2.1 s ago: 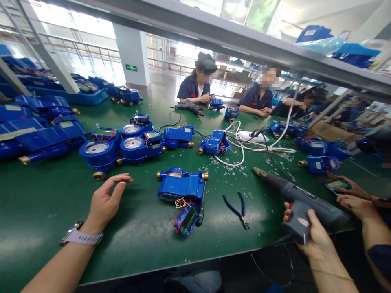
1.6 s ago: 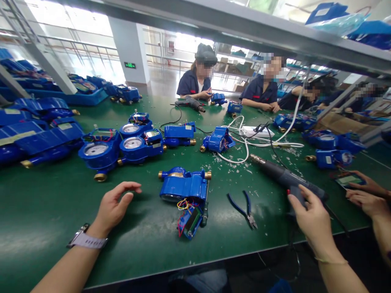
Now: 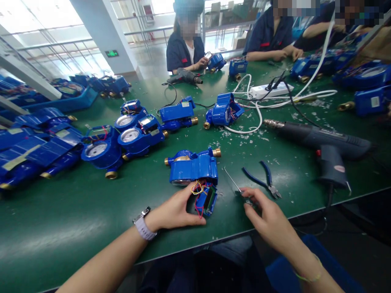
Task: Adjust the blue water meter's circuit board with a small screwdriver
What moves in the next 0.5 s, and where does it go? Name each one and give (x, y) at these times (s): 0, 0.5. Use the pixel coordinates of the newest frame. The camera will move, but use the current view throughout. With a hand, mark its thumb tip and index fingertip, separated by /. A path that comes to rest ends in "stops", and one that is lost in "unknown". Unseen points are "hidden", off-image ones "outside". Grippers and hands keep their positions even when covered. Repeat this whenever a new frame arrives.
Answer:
small screwdriver: (239, 193) (247, 238)
left hand: (207, 223)/(205, 180) (204, 233)/(212, 188)
right hand: (247, 202)/(243, 198) (250, 243)/(239, 238)

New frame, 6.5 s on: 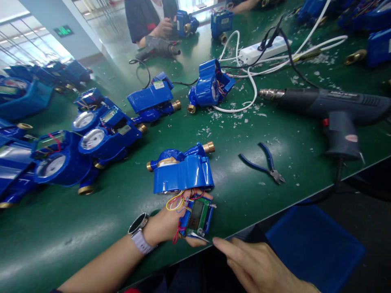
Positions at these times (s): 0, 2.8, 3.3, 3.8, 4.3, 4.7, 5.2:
small screwdriver: (221, 247) hidden (222, 244) (218, 253) (218, 257) (218, 250) (214, 248)
left hand: (202, 227)/(207, 197) (210, 241)/(209, 194) (205, 246)/(210, 202) (185, 265)/(205, 191) (173, 215)/(206, 198) (174, 205)/(204, 193) (175, 205)/(203, 194)

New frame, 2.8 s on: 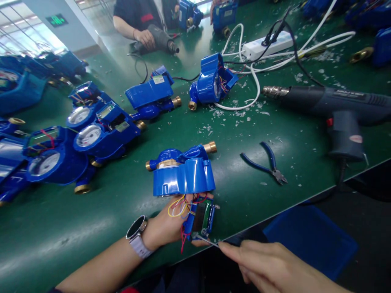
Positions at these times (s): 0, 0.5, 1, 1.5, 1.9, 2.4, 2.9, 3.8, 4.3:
small screwdriver: hidden (225, 247) (221, 255) (220, 260) (220, 252) (216, 250) (218, 258) (222, 261) (223, 252)
circuit board with display in blue casing: (201, 220) (199, 221) (200, 218) (202, 226) (205, 222) (206, 222) (200, 227) (203, 228) (205, 227)
left hand: (212, 243)/(211, 196) (207, 248)/(213, 203) (188, 269)/(207, 192) (175, 218)/(209, 199) (176, 207)/(206, 194) (177, 207)/(205, 195) (175, 205)/(204, 197) (183, 210)/(212, 198) (190, 210)/(209, 201)

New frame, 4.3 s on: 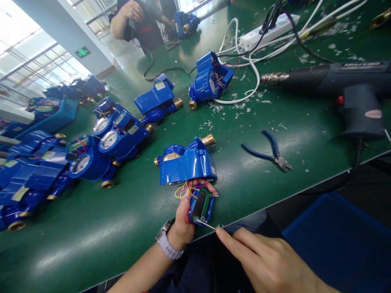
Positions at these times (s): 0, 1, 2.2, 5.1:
small screwdriver: (223, 233) hidden (205, 234) (217, 231)
right hand: (246, 253)/(214, 232) (223, 249)/(194, 218) (203, 230)/(188, 215) (245, 244)/(208, 221)

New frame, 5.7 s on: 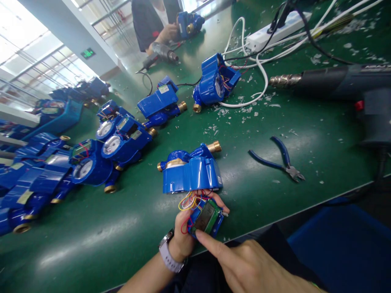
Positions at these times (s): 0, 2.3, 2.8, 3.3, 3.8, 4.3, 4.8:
small screwdriver: hidden hidden hidden (221, 249) (215, 251) (210, 254) (209, 254)
left hand: (194, 204)/(211, 196) (187, 206)/(207, 196) (189, 208)/(204, 196) (188, 209)/(205, 194) (193, 208)/(214, 198) (191, 209)/(209, 200) (188, 209)/(209, 201)

